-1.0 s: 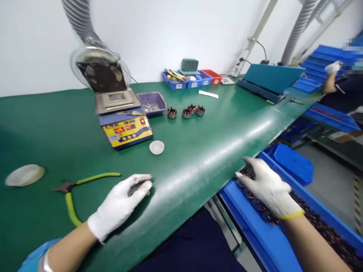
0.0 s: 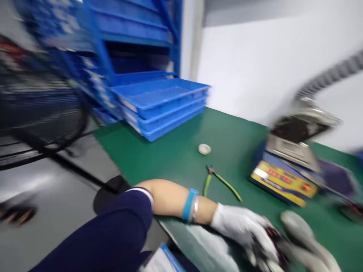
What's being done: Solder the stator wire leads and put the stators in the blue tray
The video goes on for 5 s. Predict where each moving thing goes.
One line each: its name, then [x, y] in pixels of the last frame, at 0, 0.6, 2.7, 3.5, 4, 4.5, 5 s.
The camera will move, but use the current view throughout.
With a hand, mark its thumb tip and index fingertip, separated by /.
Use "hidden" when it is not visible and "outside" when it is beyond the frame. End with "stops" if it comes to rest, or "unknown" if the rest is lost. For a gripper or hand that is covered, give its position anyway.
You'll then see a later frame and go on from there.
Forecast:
copper-wound stator: hidden [260, 222] [266, 201] [316, 255] [314, 254] [334, 265] [331, 239]

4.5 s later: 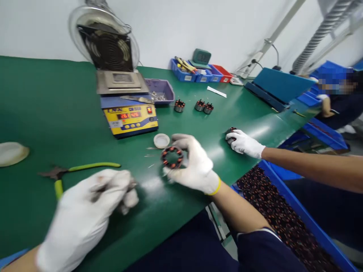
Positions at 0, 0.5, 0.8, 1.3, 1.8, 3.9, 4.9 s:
copper-wound stator: [172, 159] [174, 138] [176, 132] [166, 129] [121, 69] [290, 233] hidden
copper-wound stator: [179, 107] [179, 107] [179, 107] [179, 107] [179, 107] [179, 107] [164, 161]
left hand: [140, 175]/[135, 192] [155, 185]/[154, 192] [156, 185]/[156, 192] [158, 186]/[157, 193] [155, 187]/[156, 192] [159, 185]/[154, 183] [141, 157]/[156, 165]
right hand: [166, 166]/[173, 145] [175, 146]/[173, 131] [176, 140]/[174, 124] [168, 128]/[163, 121] [130, 72]/[124, 61] [265, 216]/[291, 215] [164, 167]/[160, 160]

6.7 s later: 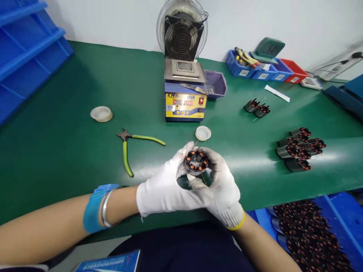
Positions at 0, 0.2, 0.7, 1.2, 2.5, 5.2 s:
copper-wound stator: [196, 162] [191, 168] [199, 170] [196, 169] [224, 137] [347, 151]
right hand: [189, 172]/[197, 151] [187, 173]/[193, 154] [197, 173]/[205, 150] [199, 176]/[199, 158] [220, 144]/[225, 126] [325, 143]/[329, 124]

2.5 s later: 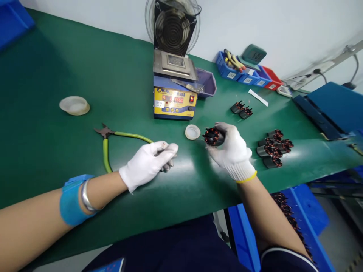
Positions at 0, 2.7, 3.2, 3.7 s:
copper-wound stator: [214, 137] [311, 152] outside hidden
left hand: [180, 144]/[172, 156] [183, 162]/[178, 164] unknown
right hand: [210, 143]/[215, 127] [300, 145]/[302, 128] outside [287, 229]/[322, 229]

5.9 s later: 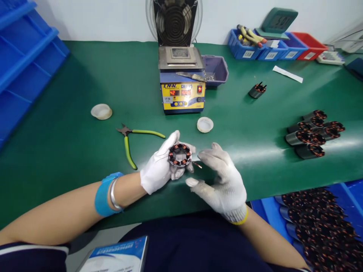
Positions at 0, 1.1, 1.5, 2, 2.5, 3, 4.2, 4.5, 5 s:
copper-wound stator: [180, 156] [192, 172] [201, 157] [215, 166] [223, 163] [238, 142] [230, 132] [226, 135] [219, 135]
small white dish: [205, 125] [205, 125] [205, 125] [205, 125] [205, 125] [205, 125] [205, 125] [205, 125] [203, 136]
left hand: [181, 131]/[195, 149] [175, 121]/[170, 146] [204, 158]/[202, 145] [187, 172]/[188, 175] [194, 144]/[182, 153] [177, 142]/[174, 152] [189, 147]/[188, 146] [201, 149]/[192, 124] [211, 148]/[202, 125]
right hand: [189, 176]/[196, 157] [206, 178]/[206, 182] [253, 164]/[243, 171] [202, 174]/[205, 151] [207, 167]/[214, 148] [217, 146]/[228, 130] [226, 137]/[212, 122] stops

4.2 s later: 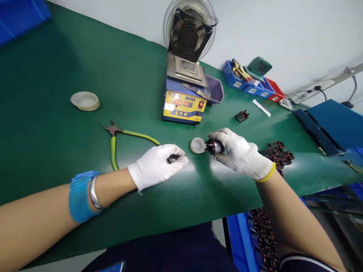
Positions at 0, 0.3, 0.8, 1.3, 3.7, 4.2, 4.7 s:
copper-wound stator: [214, 147] [214, 148] [212, 148] [216, 144] [288, 177] outside hidden
left hand: [186, 160]/[183, 158] [196, 162]/[189, 136] [204, 162]/[198, 138] [198, 161]/[195, 131] [198, 151]/[192, 132] unknown
right hand: [218, 153]/[207, 137] [218, 154]/[207, 139] [217, 154]/[207, 140] [217, 154]/[212, 136] [276, 182]/[281, 165] outside [282, 245]/[312, 242]

